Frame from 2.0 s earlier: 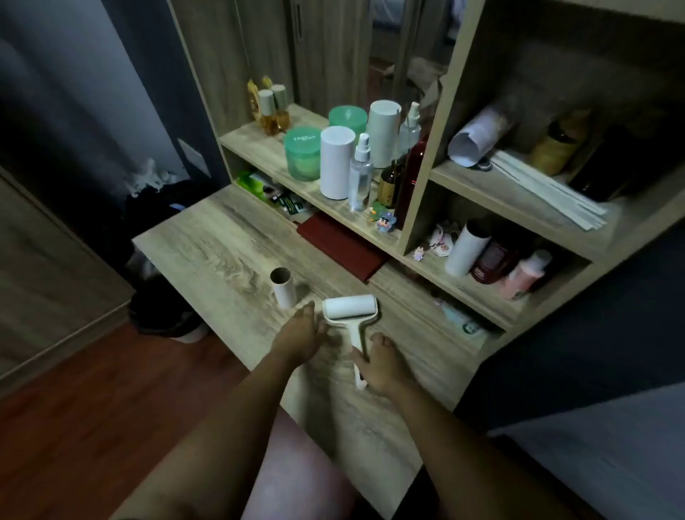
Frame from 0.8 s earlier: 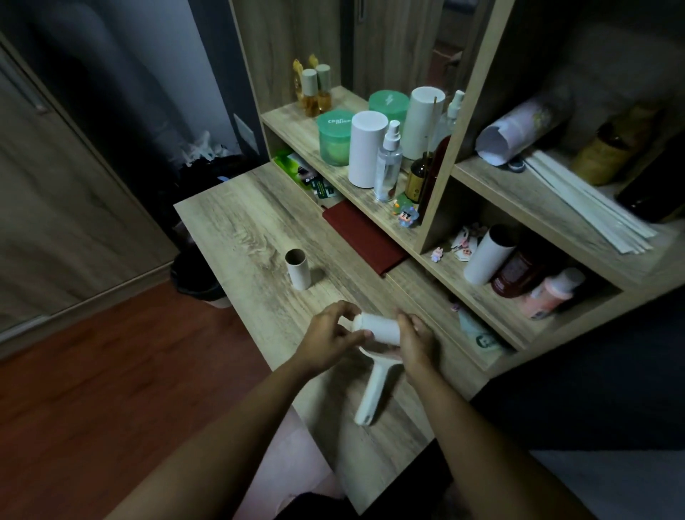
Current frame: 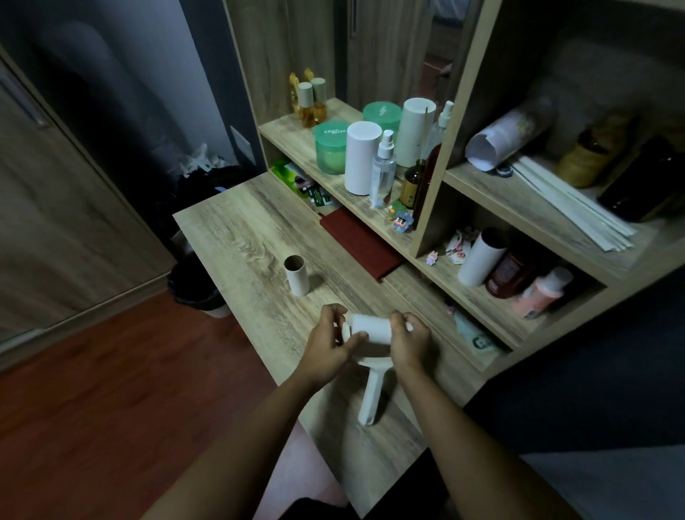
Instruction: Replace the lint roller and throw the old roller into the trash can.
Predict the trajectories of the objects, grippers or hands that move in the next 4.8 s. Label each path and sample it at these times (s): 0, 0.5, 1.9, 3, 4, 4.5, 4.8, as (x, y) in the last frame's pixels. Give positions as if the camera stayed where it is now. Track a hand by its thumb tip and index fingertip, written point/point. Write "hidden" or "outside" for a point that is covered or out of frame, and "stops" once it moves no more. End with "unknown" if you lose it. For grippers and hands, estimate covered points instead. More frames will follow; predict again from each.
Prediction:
white Y-shaped lint roller handle: (377, 374) (369, 364) (361, 355) (376, 362) stops
white lint paper roll: (371, 329) (362, 316) (330, 306) (322, 311) (292, 315) (330, 309) (348, 295)
round white end cap: hidden hidden (349, 300) (346, 307) (320, 372) stops
round white end cap: (348, 327) (339, 313) hidden (293, 316) (259, 325) (300, 303) (315, 284)
left hand: (364, 329)/(349, 313) (353, 313)/(343, 295) (304, 306)/(312, 308) (298, 307)/(302, 309) (266, 314)/(268, 317) (303, 296)/(308, 292) (326, 285)/(318, 271)
right hand: (394, 311)/(388, 322) (386, 302)/(380, 307) (363, 307)/(362, 287) (341, 313)/(346, 293) (316, 350)/(323, 331) (347, 308)/(344, 295) (364, 301)/(360, 285)

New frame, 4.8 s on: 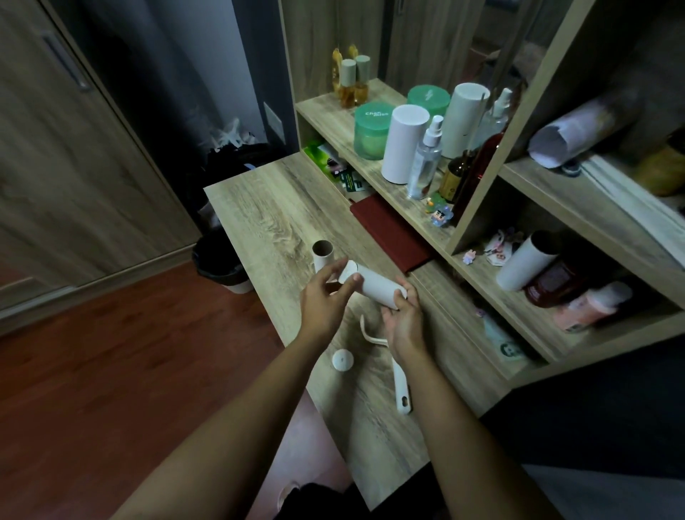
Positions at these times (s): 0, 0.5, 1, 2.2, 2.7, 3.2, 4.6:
white lint paper roll: (377, 286) (385, 287) (401, 286) (152, 243) (173, 212) (214, 234) (202, 237)
round white end cap: (348, 272) (336, 287) (337, 331) stops
left hand: (356, 274)/(349, 259) (342, 291)/(336, 286) (348, 337)/(337, 316) (100, 252)/(96, 243) (131, 207)/(125, 206) (182, 233)/(177, 233) (175, 219)/(171, 217)
right hand: (392, 294)/(390, 278) (406, 292)/(403, 280) (422, 294)/(419, 286) (156, 251)/(174, 247) (175, 214)/(186, 214) (214, 239)/(225, 237) (203, 223)/(214, 219)

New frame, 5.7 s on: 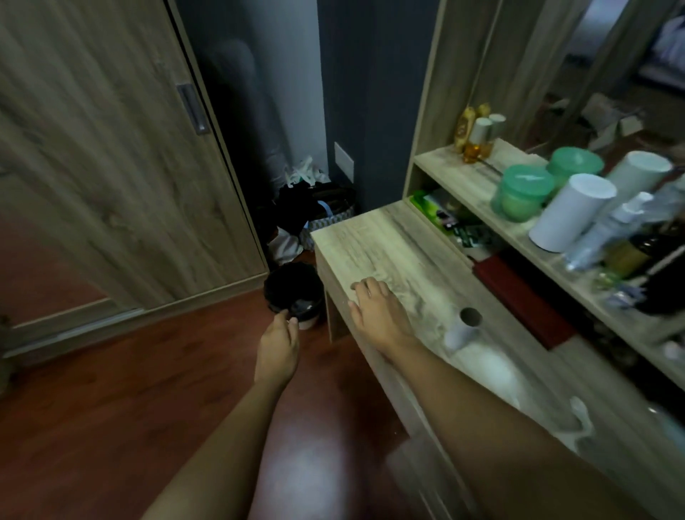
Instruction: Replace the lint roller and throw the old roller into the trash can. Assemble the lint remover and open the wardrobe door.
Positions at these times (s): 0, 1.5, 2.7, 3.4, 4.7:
white lint paper roll: (462, 329) (523, 341) (567, 398) (459, 323) (512, 371)
round white end cap: hidden (527, 461) (600, 411) (461, 330) (517, 378)
round white end cap: (482, 413) (482, 413) (482, 413) (474, 406) (555, 389)
left hand: (296, 322)/(292, 316) (512, 483)/(509, 461) (559, 399)/(552, 392) (442, 320)/(432, 319) (496, 362)/(487, 363)
right hand: (356, 300)/(359, 289) (562, 352)/(559, 333) (604, 416)/(602, 397) (496, 446)/(477, 426) (556, 408)/(562, 374)

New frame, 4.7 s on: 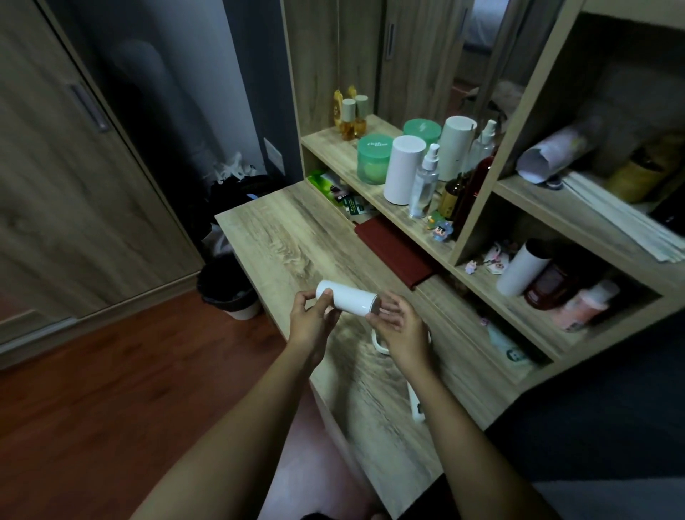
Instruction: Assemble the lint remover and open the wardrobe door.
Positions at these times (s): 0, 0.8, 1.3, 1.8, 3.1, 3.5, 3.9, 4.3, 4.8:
white Y-shaped lint roller handle: (410, 388) (410, 388) (408, 368) (402, 347) (394, 338) (392, 342) (392, 344) (385, 362) (379, 370)
white lint paper roll: (348, 298) (346, 309) (349, 306) (343, 304) (360, 324) (359, 324) (357, 319) (354, 325) (355, 330)
round white end cap: (320, 291) (325, 293) (327, 293) (325, 288) (366, 294) (362, 293) (361, 294) (359, 300) (363, 306)
round white end cap: (376, 306) (365, 325) (368, 317) (357, 312) (352, 354) (354, 357) hidden hidden hidden
left hand: (329, 290)/(324, 292) (343, 292)/(329, 291) (342, 289)/(330, 294) (335, 285)/(330, 291) (361, 308)/(371, 294) (362, 307)/(373, 295) (379, 317)/(366, 292) (372, 342)/(361, 296) (372, 350)/(368, 304)
right hand: (367, 316)/(378, 292) (364, 328)/(370, 313) (409, 326)/(421, 329) (403, 332)/(399, 340) (391, 315)/(400, 324) (390, 315)/(397, 325) (391, 318)/(398, 328) (390, 314)/(391, 325) (391, 316)/(388, 317)

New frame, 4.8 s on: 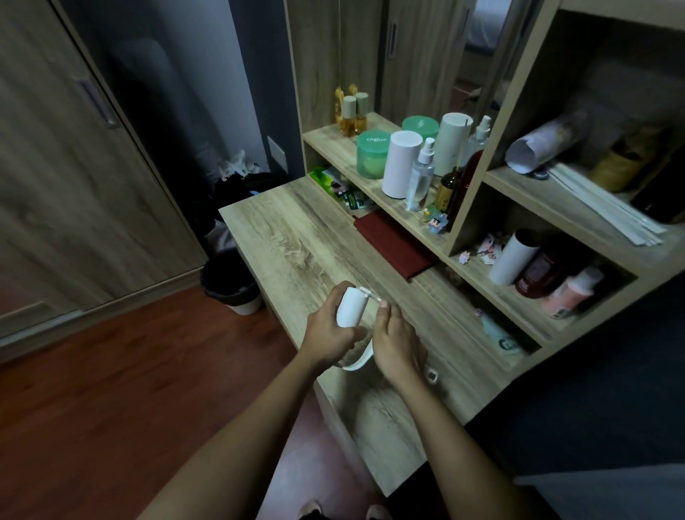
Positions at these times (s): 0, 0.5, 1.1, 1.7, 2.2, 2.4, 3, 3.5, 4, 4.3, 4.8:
white Y-shaped lint roller handle: (371, 348) (373, 353) (379, 345) (383, 345) (381, 344) (379, 343) (372, 350) (369, 355) (362, 335) (368, 344) (373, 355)
white lint paper roll: (350, 313) (353, 314) (356, 313) (357, 314) (356, 306) (349, 309) (349, 313) (351, 320) (335, 304) (346, 313) (354, 325)
round white end cap: (358, 291) (360, 292) (362, 283) (363, 283) (360, 282) (354, 285) (357, 291) (361, 299) (345, 281) (357, 292) (366, 305)
left hand: (366, 332)/(363, 288) (368, 332)/(364, 291) (373, 312)/(367, 287) (374, 311)/(365, 286) (376, 317)/(363, 286) (366, 327)/(352, 277) (361, 333)/(353, 282) (355, 347)/(356, 291) (346, 328)/(339, 259) (349, 340)/(349, 267) (354, 350)/(358, 277)
right hand: (385, 300)/(382, 303) (388, 299)/(383, 307) (397, 288)/(391, 294) (397, 287)/(393, 295) (394, 290)/(390, 296) (385, 297)/(374, 312) (380, 305)/(368, 313) (380, 308)/(368, 312) (369, 313)/(365, 345) (375, 335)/(385, 365) (377, 342)/(382, 372)

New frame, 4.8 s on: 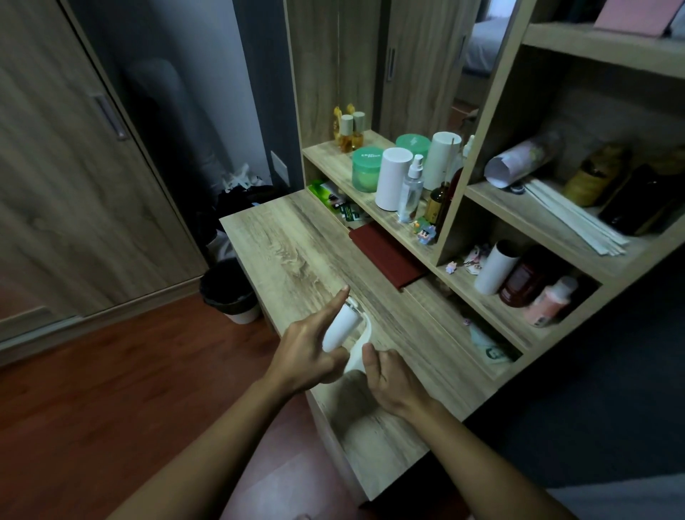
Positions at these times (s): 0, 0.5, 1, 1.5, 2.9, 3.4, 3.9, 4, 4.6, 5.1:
white Y-shaped lint roller handle: (359, 357) (358, 354) (380, 340) (364, 328) (120, 116) (130, 92) (109, 84) (101, 85) (9, 101) outside
white lint paper roll: (340, 327) (340, 320) (354, 311) (342, 298) (110, 99) (122, 76) (101, 69) (92, 69) outside outside
round white end cap: (352, 308) (352, 301) (382, 289) (366, 279) (127, 90) (136, 68) (115, 61) (107, 61) (15, 77) outside
round white end cap: hidden hidden (324, 333) hidden (91, 107) (104, 83) (84, 77) (75, 77) outside outside
wooden sliding wardrobe door: (86, 182) (86, 182) (86, 182) (86, 182) (86, 182) outside outside outside outside outside
left hand: (339, 350)/(344, 281) (346, 344)/(347, 271) (298, 279)/(293, 266) (334, 306)/(325, 290) (85, 134)/(84, 140) (104, 119)/(109, 121) (91, 122)/(84, 130) (80, 124)/(73, 132) outside outside
right hand: (361, 344)/(366, 374) (362, 340)/(367, 374) (383, 328)/(377, 365) (367, 313)/(354, 348) (117, 111)/(119, 127) (126, 89)/(131, 106) (107, 83)/(109, 96) (99, 82)/(102, 97) (1, 97)/(15, 117) outside

